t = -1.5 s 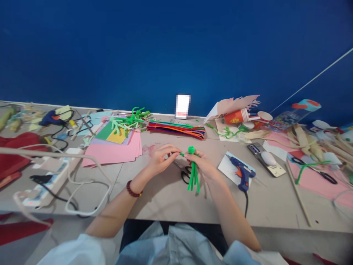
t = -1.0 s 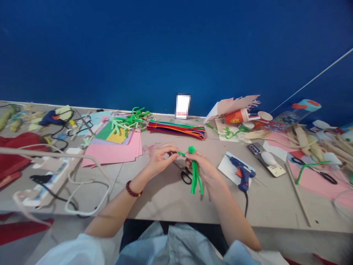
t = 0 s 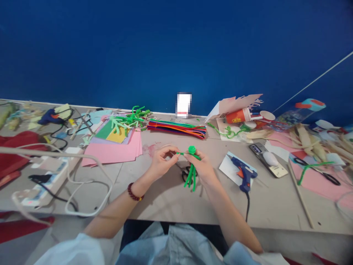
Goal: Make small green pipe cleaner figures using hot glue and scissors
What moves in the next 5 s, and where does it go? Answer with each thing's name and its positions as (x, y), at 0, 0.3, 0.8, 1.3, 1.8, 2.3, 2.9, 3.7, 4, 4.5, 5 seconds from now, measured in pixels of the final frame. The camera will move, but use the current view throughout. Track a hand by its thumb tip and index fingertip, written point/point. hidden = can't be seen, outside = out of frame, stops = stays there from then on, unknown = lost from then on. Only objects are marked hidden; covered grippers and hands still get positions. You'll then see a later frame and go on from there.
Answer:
green pipe cleaner figure: (192, 162) (192, 156) (189, 157) (189, 162) (188, 160) (189, 169) stops
right hand: (184, 155)/(186, 155) (185, 154)/(187, 159) (186, 156)/(187, 162) (183, 155)/(184, 156) (185, 153)/(185, 153) (193, 149)/(185, 162) (185, 160)/(184, 164) (184, 160)/(184, 164) (184, 159)/(184, 162) stops

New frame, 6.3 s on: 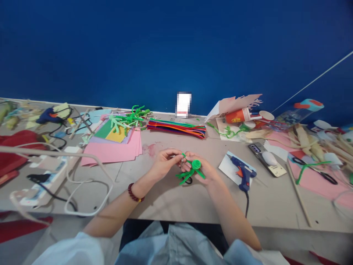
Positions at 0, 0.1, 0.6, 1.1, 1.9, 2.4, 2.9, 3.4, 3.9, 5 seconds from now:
green pipe cleaner figure: (192, 170) (193, 170) (191, 170) (189, 169) (192, 170) (182, 154) (179, 153) (178, 156) (178, 157) (184, 165)
left hand: (184, 157)/(182, 156) (184, 157)/(182, 156) (184, 156)/(183, 157) (184, 155)/(182, 156) (183, 157)/(181, 155) (171, 143)/(170, 143) (181, 152)/(181, 154) (181, 154)/(180, 157) (181, 151)/(180, 153) (189, 164)/(183, 171)
right hand: (186, 158)/(188, 160) (185, 158)/(188, 161) (185, 157)/(187, 161) (184, 156)/(187, 160) (184, 158)/(183, 161) (187, 151)/(188, 146) (186, 153)/(184, 151) (186, 154)/(182, 153) (186, 153)/(185, 151) (189, 150)/(182, 152)

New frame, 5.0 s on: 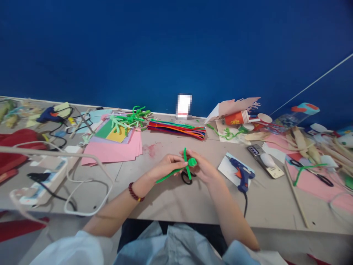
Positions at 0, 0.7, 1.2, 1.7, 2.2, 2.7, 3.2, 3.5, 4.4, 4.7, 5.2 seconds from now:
green pipe cleaner figure: (184, 166) (183, 161) (170, 148) (169, 147) (171, 145) (175, 155) (176, 155) (176, 157) stops
black-handled scissors: (185, 174) (185, 174) (183, 171) (183, 169) (186, 157) (193, 150) (188, 155) stops
left hand: (189, 164)/(183, 171) (186, 159)/(185, 164) (170, 140)/(171, 139) (169, 140)/(168, 142) (173, 145)/(171, 142) (172, 151)/(171, 158) (176, 151)/(171, 159) (177, 153)/(172, 161) (177, 154)/(172, 163) (177, 155)/(173, 163) (176, 153)/(176, 161)
right hand: (189, 151)/(182, 152) (191, 149)/(186, 150) (184, 175)/(184, 172) (187, 176)/(189, 172) (187, 161)/(189, 162) (189, 153)/(192, 152) (188, 158)/(191, 159) (190, 159)/(193, 159) (191, 159)/(193, 160) (191, 159)/(195, 164) (191, 159)/(196, 163)

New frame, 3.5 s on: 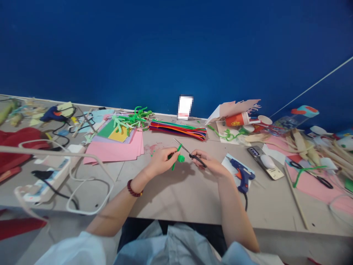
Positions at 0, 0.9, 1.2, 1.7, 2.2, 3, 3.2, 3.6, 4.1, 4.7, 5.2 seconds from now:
green pipe cleaner figure: (178, 157) (178, 159) (177, 158) (176, 158) (179, 151) (174, 151) (175, 153) (179, 155) (179, 153) (178, 154) (185, 154)
left hand: (178, 153)/(173, 161) (178, 155)/(173, 163) (178, 155)/(174, 163) (178, 153)/(177, 161) (179, 149)/(180, 150) (174, 143)/(172, 138) (175, 144)/(174, 141) (181, 150)/(181, 150) (182, 152)/(180, 150) (182, 151)/(181, 156) (183, 157)/(187, 157)
right hand: (191, 159)/(193, 159) (192, 159)/(194, 161) (192, 160)/(195, 164) (192, 159)/(197, 164) (189, 155)/(190, 160) (190, 159)/(190, 158) (184, 155)/(184, 155) (185, 153)/(183, 153) (188, 151)/(187, 150) (189, 151)/(188, 153) (186, 152)/(186, 151)

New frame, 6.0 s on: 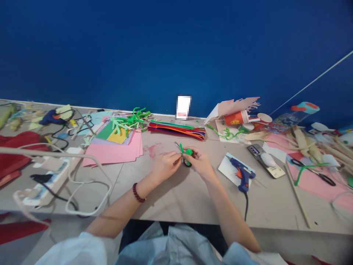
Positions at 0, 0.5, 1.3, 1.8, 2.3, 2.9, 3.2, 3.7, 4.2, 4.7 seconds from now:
green pipe cleaner figure: (184, 152) (181, 150) (178, 148) (177, 145) (179, 134) (178, 133) (175, 133) (165, 146) stops
long green pipe cleaner: hidden hidden hidden (184, 126) (182, 114) (203, 93) (200, 96) (186, 153) (211, 159) (221, 175)
left hand: (180, 159)/(180, 161) (178, 154)/(180, 159) (175, 152)/(175, 155) (174, 149)/(177, 151) (177, 137)/(178, 139) (177, 136)/(178, 140) (176, 132)/(178, 135) (168, 144)/(170, 148) (167, 145)/(170, 145) (168, 146)/(172, 148)
right hand: (183, 155)/(183, 150) (184, 155)/(184, 144) (184, 123)/(180, 123) (181, 124)/(179, 125) (185, 117)/(183, 118) (199, 103)/(199, 100) (206, 97)/(198, 95) (187, 154)/(183, 152) (210, 161)/(205, 158) (218, 176)/(212, 174)

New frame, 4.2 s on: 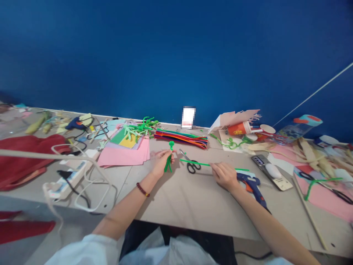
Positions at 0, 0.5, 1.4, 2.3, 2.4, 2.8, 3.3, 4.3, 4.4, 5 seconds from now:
green pipe cleaner figure: (170, 153) (172, 153) (173, 149) (181, 142) (183, 142) (182, 146) (182, 147) (184, 149) stops
long green pipe cleaner: (214, 166) (224, 182) (218, 174) (198, 135) (199, 135) (193, 141) (194, 141) stops
left hand: (172, 151)/(175, 151) (174, 152)/(176, 153) (174, 153)/(175, 159) (182, 147)/(183, 149) (184, 147)/(186, 149) (183, 150)/(185, 155) (183, 150)/(183, 158) (184, 152)/(183, 162) stops
right hand: (213, 168)/(208, 165) (220, 182)/(215, 181) (224, 182)/(218, 177) (190, 137)/(188, 136) (188, 139)/(187, 138) (188, 143)/(185, 142) (187, 143)/(185, 142) (189, 145)/(186, 145) stops

